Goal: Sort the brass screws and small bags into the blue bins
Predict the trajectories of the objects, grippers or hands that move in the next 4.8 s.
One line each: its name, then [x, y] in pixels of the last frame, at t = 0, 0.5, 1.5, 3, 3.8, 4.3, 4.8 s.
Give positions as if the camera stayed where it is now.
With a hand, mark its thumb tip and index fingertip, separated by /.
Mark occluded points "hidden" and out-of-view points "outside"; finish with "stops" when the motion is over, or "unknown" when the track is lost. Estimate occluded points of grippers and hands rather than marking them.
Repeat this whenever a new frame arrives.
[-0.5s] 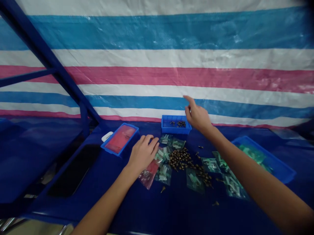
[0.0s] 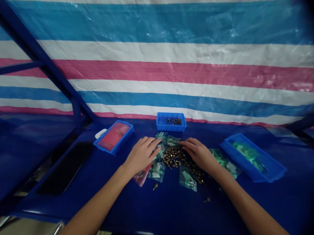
brass screw: hidden hidden [169, 154] [177, 120] hidden hidden hidden
left hand: [159, 148]/[161, 140] [159, 148]/[162, 139] [169, 158]/[167, 156] [163, 154]/[164, 152] [163, 155]/[165, 149] [170, 163]/[168, 159] [168, 161]/[168, 160]
right hand: [184, 148]/[177, 145] [181, 149]/[176, 149] [174, 156]/[172, 157] [180, 121]/[179, 118] [185, 150]/[185, 152] [170, 158]/[169, 161] [172, 158]/[173, 164]

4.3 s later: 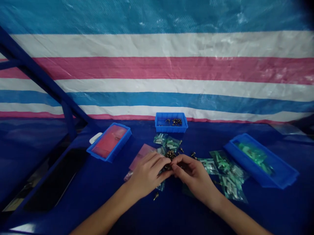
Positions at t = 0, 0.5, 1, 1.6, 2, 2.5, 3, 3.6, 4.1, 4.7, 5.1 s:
brass screw: [171, 164] [172, 165] [172, 165] [174, 120] hidden hidden hidden hidden hidden hidden hidden
left hand: [173, 171]/[170, 166] [170, 169]/[170, 166] [172, 169]/[173, 164] [166, 161]/[168, 151] [167, 163]/[166, 155] [167, 162]/[167, 154] [171, 165]/[169, 164] [169, 163]/[168, 159] [167, 160]/[166, 166] [152, 145]/[156, 145] [152, 145]/[156, 146]
right hand: [173, 166]/[171, 168] [174, 165]/[175, 172] [175, 162]/[174, 170] [177, 122]/[175, 122] [181, 146]/[182, 147] [180, 153]/[179, 151] [172, 168]/[166, 166] [173, 163]/[168, 161] [171, 165]/[169, 169] [177, 129]/[176, 125] [173, 155]/[175, 157]

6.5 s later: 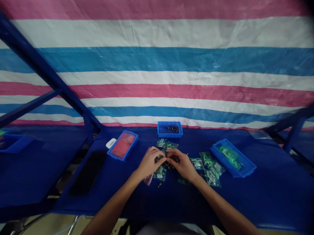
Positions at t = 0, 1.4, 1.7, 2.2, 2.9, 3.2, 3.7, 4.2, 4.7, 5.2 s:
brass screw: hidden hidden [168, 152] [165, 155] [163, 156] [163, 158] [169, 129] hidden hidden hidden
brass screw: hidden hidden hidden hidden hidden hidden hidden hidden [172, 147] [166, 156]
left hand: [165, 158]/[166, 158] [157, 150]/[158, 151] [163, 155]/[163, 153] [166, 159]/[165, 155] [162, 155]/[163, 156] [160, 154]/[161, 158] [156, 150]/[156, 154] [155, 149]/[157, 150] [159, 152]/[162, 150] [166, 159]/[166, 156]
right hand: [168, 159]/[166, 151] [173, 152]/[171, 153] [170, 153]/[169, 151] [166, 156]/[166, 153] [163, 158]/[162, 157] [164, 158]/[163, 159] [172, 132]/[171, 131] [179, 146]/[175, 145] [175, 150]/[173, 149] [167, 155]/[167, 157]

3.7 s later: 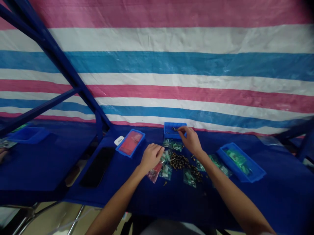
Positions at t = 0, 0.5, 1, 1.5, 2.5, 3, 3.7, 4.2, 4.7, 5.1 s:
brass screw: hidden hidden [179, 148] [173, 156] [174, 154] [183, 130] hidden hidden hidden hidden
left hand: [163, 149]/[163, 153] [162, 149]/[164, 150] [166, 151]/[168, 150] [173, 159]/[173, 156] [170, 155]/[172, 154] [166, 151]/[167, 153] [167, 153]/[169, 154] [167, 153]/[168, 154] [175, 162]/[172, 157] [174, 160]/[174, 157]
right hand: [180, 133]/[178, 131] [185, 147]/[181, 146] [182, 151]/[179, 150] [175, 154]/[174, 156] [176, 155]/[175, 157] [185, 129]/[184, 132] [199, 180]/[195, 177] [196, 170]/[193, 168] [173, 156]/[172, 156] [176, 155]/[173, 153]

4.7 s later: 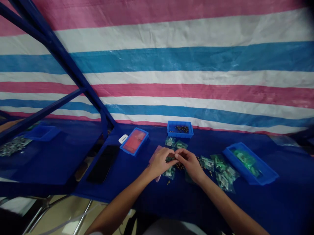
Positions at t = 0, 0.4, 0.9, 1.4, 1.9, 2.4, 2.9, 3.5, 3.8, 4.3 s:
left hand: [179, 161]/[175, 155] [177, 158]/[177, 156] [177, 161]/[175, 159] [177, 160]/[176, 156] [173, 154]/[174, 155] [170, 151]/[172, 151] [170, 150]/[172, 151] [178, 160]/[179, 156] [178, 158]/[178, 158] [171, 151]/[173, 154]
right hand: [177, 155]/[176, 154] [180, 154]/[177, 152] [178, 158]/[176, 161] [179, 158]/[177, 156] [181, 151]/[179, 153] [189, 141]/[188, 140] [190, 157]/[188, 157] [180, 159]/[179, 158] [181, 159]/[177, 157] [182, 149]/[181, 149]

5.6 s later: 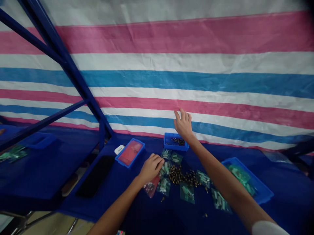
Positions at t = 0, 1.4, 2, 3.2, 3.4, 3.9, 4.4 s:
small green plastic bag of parts: [177, 158] [175, 162] [169, 166] [174, 164] [185, 163] [253, 166] [256, 173]
left hand: [164, 162]/[165, 164] [169, 166]/[170, 164] [169, 165]/[170, 166] [169, 167]/[172, 159] [169, 169]/[171, 160] [170, 170]/[173, 161] [173, 172]/[176, 160]
right hand: [175, 120]/[175, 112] [180, 162]/[177, 160] [174, 166]/[172, 166] [181, 165]/[178, 159] [189, 164]/[189, 158] [257, 169]/[256, 161] [263, 175]/[263, 171]

